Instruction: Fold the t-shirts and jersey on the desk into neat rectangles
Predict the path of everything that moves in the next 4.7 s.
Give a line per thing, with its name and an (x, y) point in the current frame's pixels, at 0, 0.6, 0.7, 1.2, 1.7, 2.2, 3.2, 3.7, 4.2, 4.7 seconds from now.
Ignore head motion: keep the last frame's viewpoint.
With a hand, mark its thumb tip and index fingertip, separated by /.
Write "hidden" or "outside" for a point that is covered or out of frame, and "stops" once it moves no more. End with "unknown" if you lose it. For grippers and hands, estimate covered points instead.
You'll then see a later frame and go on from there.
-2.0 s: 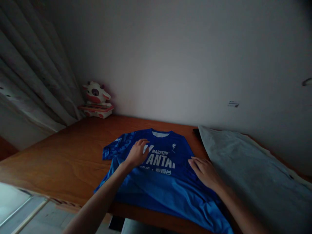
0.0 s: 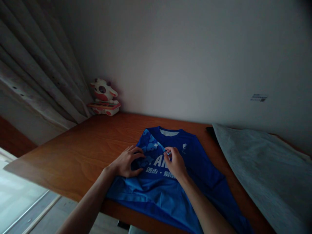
blue sports jersey: (165, 178) (164, 178) (165, 178) (164, 178) (167, 180) (166, 176) (167, 172) (168, 169) (171, 173) (171, 173)
left hand: (141, 170)/(146, 159) (139, 168)/(145, 157) (135, 167)/(144, 158) (142, 153)/(145, 151) (157, 144)/(156, 136) (160, 149)/(156, 138) (161, 149)/(158, 138) (159, 141)/(158, 137) (132, 179)/(135, 163) (126, 172)/(125, 170)
right hand: (166, 153)/(165, 150) (165, 148)/(166, 148) (166, 148)/(166, 146) (165, 150)/(164, 147) (157, 157)/(157, 154) (184, 147)/(181, 141) (177, 145)/(182, 140) (186, 140)/(185, 140) (227, 216)/(219, 198) (245, 210)/(241, 209)

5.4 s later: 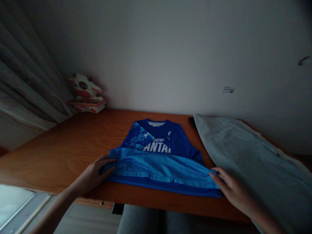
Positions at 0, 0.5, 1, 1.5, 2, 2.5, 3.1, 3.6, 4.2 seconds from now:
blue sports jersey: (157, 159) (158, 164) (159, 165) (159, 166) (157, 172) (156, 166) (156, 154) (154, 150) (155, 151)
left hand: (113, 169)/(116, 162) (102, 167)/(111, 161) (103, 174)/(111, 165) (104, 164)/(109, 160) (106, 174)/(101, 187) (122, 126)/(120, 130) (127, 116)/(127, 119) (138, 150)/(137, 142) (110, 153)/(107, 158)
right hand: (210, 175)/(208, 174) (221, 175)/(210, 165) (217, 179)/(213, 175) (215, 177)/(215, 181) (217, 192)/(218, 206) (197, 140)/(197, 143) (194, 128)/(191, 129) (184, 155)/(184, 147) (206, 156)/(208, 162)

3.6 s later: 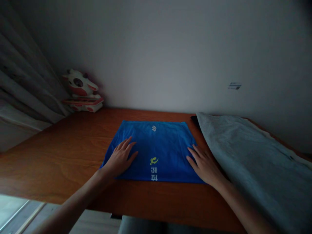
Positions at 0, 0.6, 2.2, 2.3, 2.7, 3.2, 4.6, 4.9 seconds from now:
blue sports jersey: (154, 151) (156, 154) (159, 167) (158, 169) (158, 169) (158, 169) (154, 177) (154, 173)
left hand: (137, 152)/(136, 143) (107, 157)/(103, 162) (93, 172)/(94, 170) (98, 173)/(97, 172) (93, 172)/(97, 165) (134, 166)/(132, 151) (135, 144)/(129, 137) (136, 136)/(135, 138)
right hand: (187, 157)/(187, 148) (212, 159)/(213, 165) (228, 205)/(226, 199) (226, 203)/(226, 199) (216, 192)/(212, 184) (188, 166)/(188, 157) (182, 150)/(189, 144) (188, 149)/(190, 148)

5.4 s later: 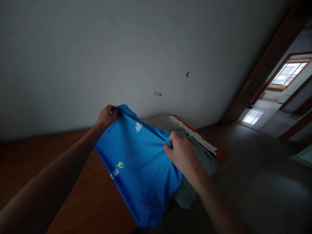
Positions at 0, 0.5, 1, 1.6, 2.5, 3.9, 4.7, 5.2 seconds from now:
blue sports jersey: (139, 161) (169, 153) (174, 152) (174, 152) (174, 152) (156, 156) (64, 182) (77, 183)
left hand: (121, 109)/(119, 109) (139, 147)/(141, 146) (54, 180)/(60, 170) (49, 191)/(53, 181) (49, 190)/(53, 182) (54, 184)/(58, 179) (52, 180)/(66, 172) (75, 188)/(75, 173)
right hand: (167, 141)/(168, 140) (183, 149)/(187, 147) (121, 165)/(126, 154) (119, 170)/(127, 157) (119, 171)/(127, 157) (152, 129)/(155, 129) (89, 175)/(97, 161) (85, 172)/(89, 170)

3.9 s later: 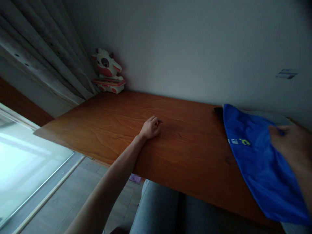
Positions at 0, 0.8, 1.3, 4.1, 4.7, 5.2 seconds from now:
blue sports jersey: (261, 159) (166, 128) (175, 134) (99, 115) stops
gray t-shirt: (273, 118) (273, 118) (273, 118) (187, 117) (179, 137) (136, 94)
left hand: (159, 125)/(161, 124) (162, 122)/(166, 121) (175, 136)/(172, 125) (152, 111)/(158, 107) (178, 135)/(173, 119) (127, 78)/(114, 70)
right hand: (263, 122)/(265, 124) (182, 132)/(184, 125) (184, 129)/(181, 129) (239, 82)/(234, 89) (188, 135)/(186, 129) (196, 131)/(196, 128)

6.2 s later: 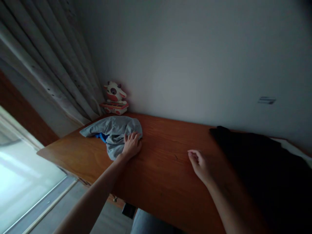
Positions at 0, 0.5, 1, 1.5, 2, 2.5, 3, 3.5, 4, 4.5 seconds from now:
gray t-shirt: (116, 131) (125, 132) stops
black t-shirt: (266, 175) (266, 175) (266, 175) outside outside (209, 153) (186, 152) (172, 139) (119, 115) (122, 132)
left hand: (139, 141)/(141, 135) (177, 150)/(179, 148) (178, 151)/(178, 151) (178, 152)/(178, 151) (179, 150)/(177, 141) (178, 152)/(168, 129) (179, 157)/(172, 132) (163, 137)/(157, 128) (120, 117)/(107, 103) (171, 149)/(172, 137)
right hand: (189, 153)/(188, 152) (195, 150)/(193, 150) (270, 165)/(283, 176) (286, 173)/(279, 175) (267, 128)/(251, 131) (217, 125)/(212, 132) (188, 149)/(187, 150) (204, 148)/(206, 150) stops

